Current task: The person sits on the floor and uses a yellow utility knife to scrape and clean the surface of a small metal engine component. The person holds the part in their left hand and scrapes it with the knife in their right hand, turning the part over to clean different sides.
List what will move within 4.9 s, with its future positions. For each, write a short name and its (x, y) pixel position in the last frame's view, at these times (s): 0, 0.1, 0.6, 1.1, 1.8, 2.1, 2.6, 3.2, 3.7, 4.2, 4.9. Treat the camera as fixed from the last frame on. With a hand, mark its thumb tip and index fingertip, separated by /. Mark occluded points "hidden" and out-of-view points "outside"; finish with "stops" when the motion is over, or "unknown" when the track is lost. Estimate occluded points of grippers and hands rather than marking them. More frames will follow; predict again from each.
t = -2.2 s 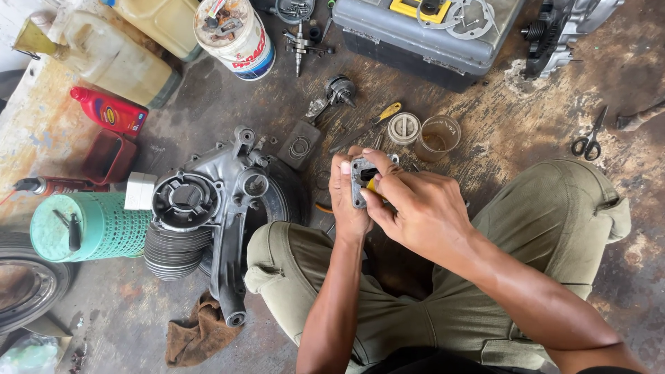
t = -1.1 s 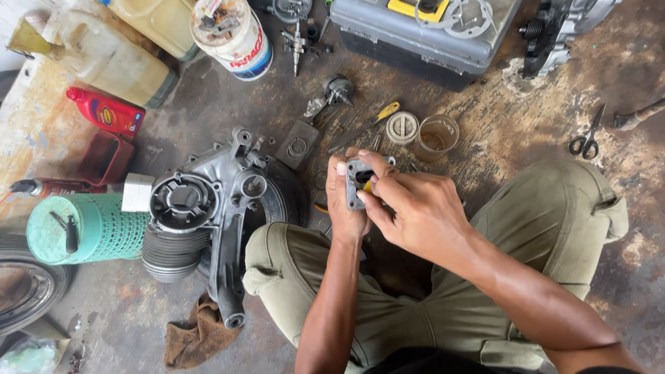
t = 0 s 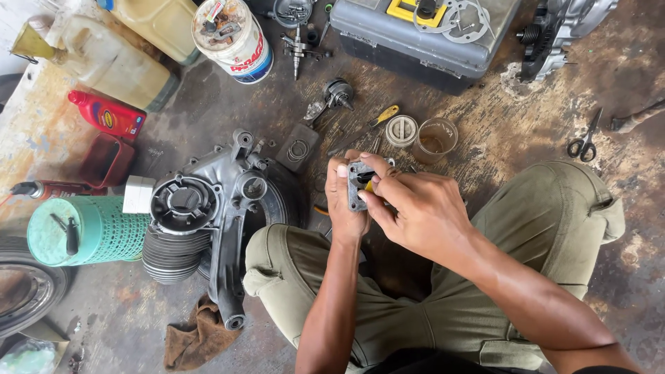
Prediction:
small metal reed valve block: (359, 183) (359, 182) (358, 182) (356, 182) (358, 183) (357, 184) (356, 182) (355, 183) (356, 186) (357, 189) (358, 146)
yellow utility knife: (370, 187) (370, 185) (371, 188) (369, 187) (371, 191) (368, 182) (366, 198) (368, 191) (369, 186) (370, 187) (447, 119)
left hand: (342, 166)/(353, 178) (338, 166)/(350, 178) (338, 167)/(352, 177) (336, 167)/(351, 177) (338, 168)/(352, 177) (340, 169)/(354, 178) (333, 167)/(349, 177) (333, 170)/(347, 181) (337, 171)/(350, 182) (337, 175)/(350, 185) (372, 148)/(364, 133)
right hand: (366, 188)/(385, 199) (367, 190)/(384, 198) (365, 187)/(380, 194) (363, 186)/(378, 195) (361, 188)/(379, 200) (364, 186)/(376, 196) (362, 198)/(380, 207) (366, 195)/(364, 184) (368, 192)/(365, 180) (372, 193)/(383, 200) (449, 130)/(469, 138)

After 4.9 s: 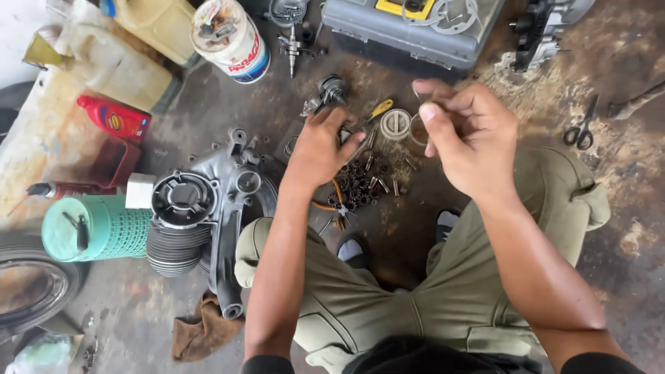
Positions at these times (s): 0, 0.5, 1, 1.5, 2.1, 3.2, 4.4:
small metal reed valve block: (345, 136) (345, 170) (345, 173) (349, 176) (365, 179) (379, 177) (381, 165)
yellow utility knife: (425, 104) (403, 149) (402, 160) (413, 164) (427, 171) (438, 182) (404, 192)
left hand: (359, 138)/(350, 123) (324, 140)/(350, 141) (320, 141)/(350, 136) (321, 140)/(356, 139) (335, 148)/(366, 136) (337, 145)/(372, 117) (333, 145)/(392, 131)
right hand: (427, 115)/(447, 122) (406, 154)/(414, 156) (406, 165)/(417, 164) (421, 172)/(426, 165) (430, 171)/(433, 163) (382, 219)/(422, 136) (387, 202)/(375, 169)

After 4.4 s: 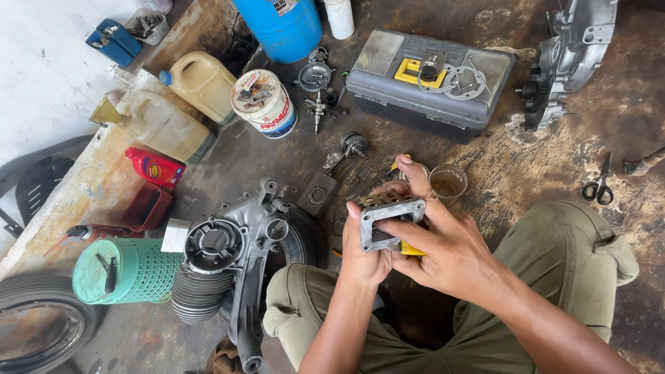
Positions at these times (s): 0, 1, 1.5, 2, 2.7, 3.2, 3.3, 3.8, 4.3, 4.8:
small metal reed valve block: (391, 221) (385, 211) (367, 192) (381, 197) (374, 200) (382, 206) (381, 205) (392, 214) (384, 209) (399, 205)
yellow utility knife: (412, 247) (428, 237) (431, 207) (431, 217) (451, 223) (412, 235) (412, 235) (425, 242) (437, 238) (454, 210)
left hand: (347, 202)/(401, 191) (343, 194)/(391, 184) (330, 182)/(370, 180) (339, 186)/(377, 183) (331, 194)/(368, 174) (341, 197)/(381, 178) (342, 198)/(381, 178) (347, 207)/(389, 182) (340, 207)/(381, 191) (360, 193)/(401, 206)
right hand: (397, 256)/(385, 225) (401, 246)/(391, 213) (397, 228)/(401, 162) (399, 226)/(393, 195) (434, 221)/(410, 199) (406, 236)/(389, 206) (406, 236)/(390, 206) (415, 253)/(403, 211) (411, 237)/(404, 201) (428, 206)/(417, 191)

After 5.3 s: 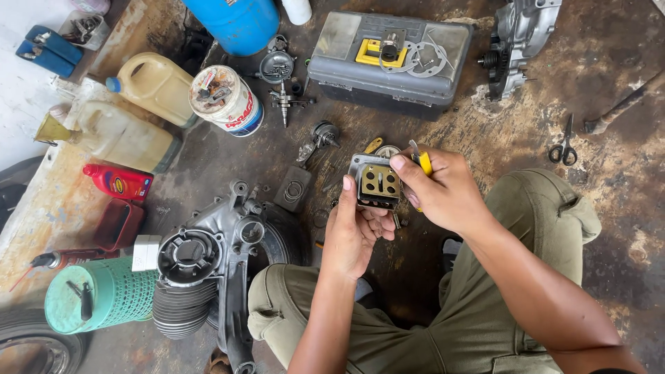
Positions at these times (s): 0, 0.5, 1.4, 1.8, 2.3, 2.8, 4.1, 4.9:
small metal reed valve block: (377, 182) (380, 184) (385, 185) (384, 193) (383, 194) (380, 194) (367, 189) (378, 182)
yellow utility knife: (425, 166) (426, 175) (427, 194) (421, 206) (420, 209) (418, 211) (417, 204) (432, 188)
left hand: (342, 181)/(380, 212) (345, 187)/(379, 228) (375, 217)/(348, 151) (377, 218)/(357, 162) (375, 220)/(356, 164) (367, 220)/(355, 164) (342, 205)/(347, 156) (354, 209)/(343, 168)
right hand: (400, 163)/(397, 184) (403, 159)/(409, 191) (401, 155)/(406, 175) (395, 161)/(399, 183) (395, 164)/(404, 188) (394, 168)/(401, 194) (399, 177)/(399, 194) (411, 161)/(414, 185)

